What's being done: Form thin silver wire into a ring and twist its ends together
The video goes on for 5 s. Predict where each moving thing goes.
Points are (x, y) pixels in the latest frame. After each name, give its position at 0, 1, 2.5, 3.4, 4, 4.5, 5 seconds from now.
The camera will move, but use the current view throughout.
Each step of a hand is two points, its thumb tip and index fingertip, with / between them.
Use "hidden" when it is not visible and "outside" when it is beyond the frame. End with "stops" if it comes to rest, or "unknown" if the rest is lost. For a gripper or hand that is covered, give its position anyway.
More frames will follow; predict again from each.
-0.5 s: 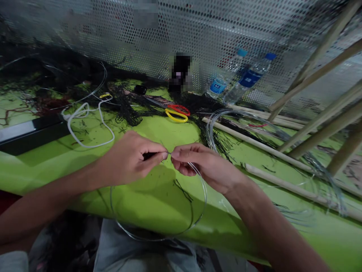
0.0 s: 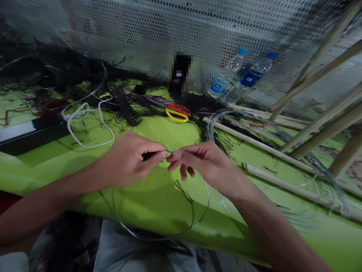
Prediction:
left hand: (167, 152)/(160, 161) (166, 154)/(165, 162) (165, 150)/(156, 161) (164, 154)/(154, 167) (166, 152)/(156, 163) (166, 151)/(161, 161) (166, 155)/(166, 162)
right hand: (170, 155)/(169, 170) (168, 151)/(175, 165) (171, 152)/(168, 149) (176, 153)/(179, 167) (172, 151)/(169, 163) (174, 150)/(169, 154) (174, 148)/(174, 164)

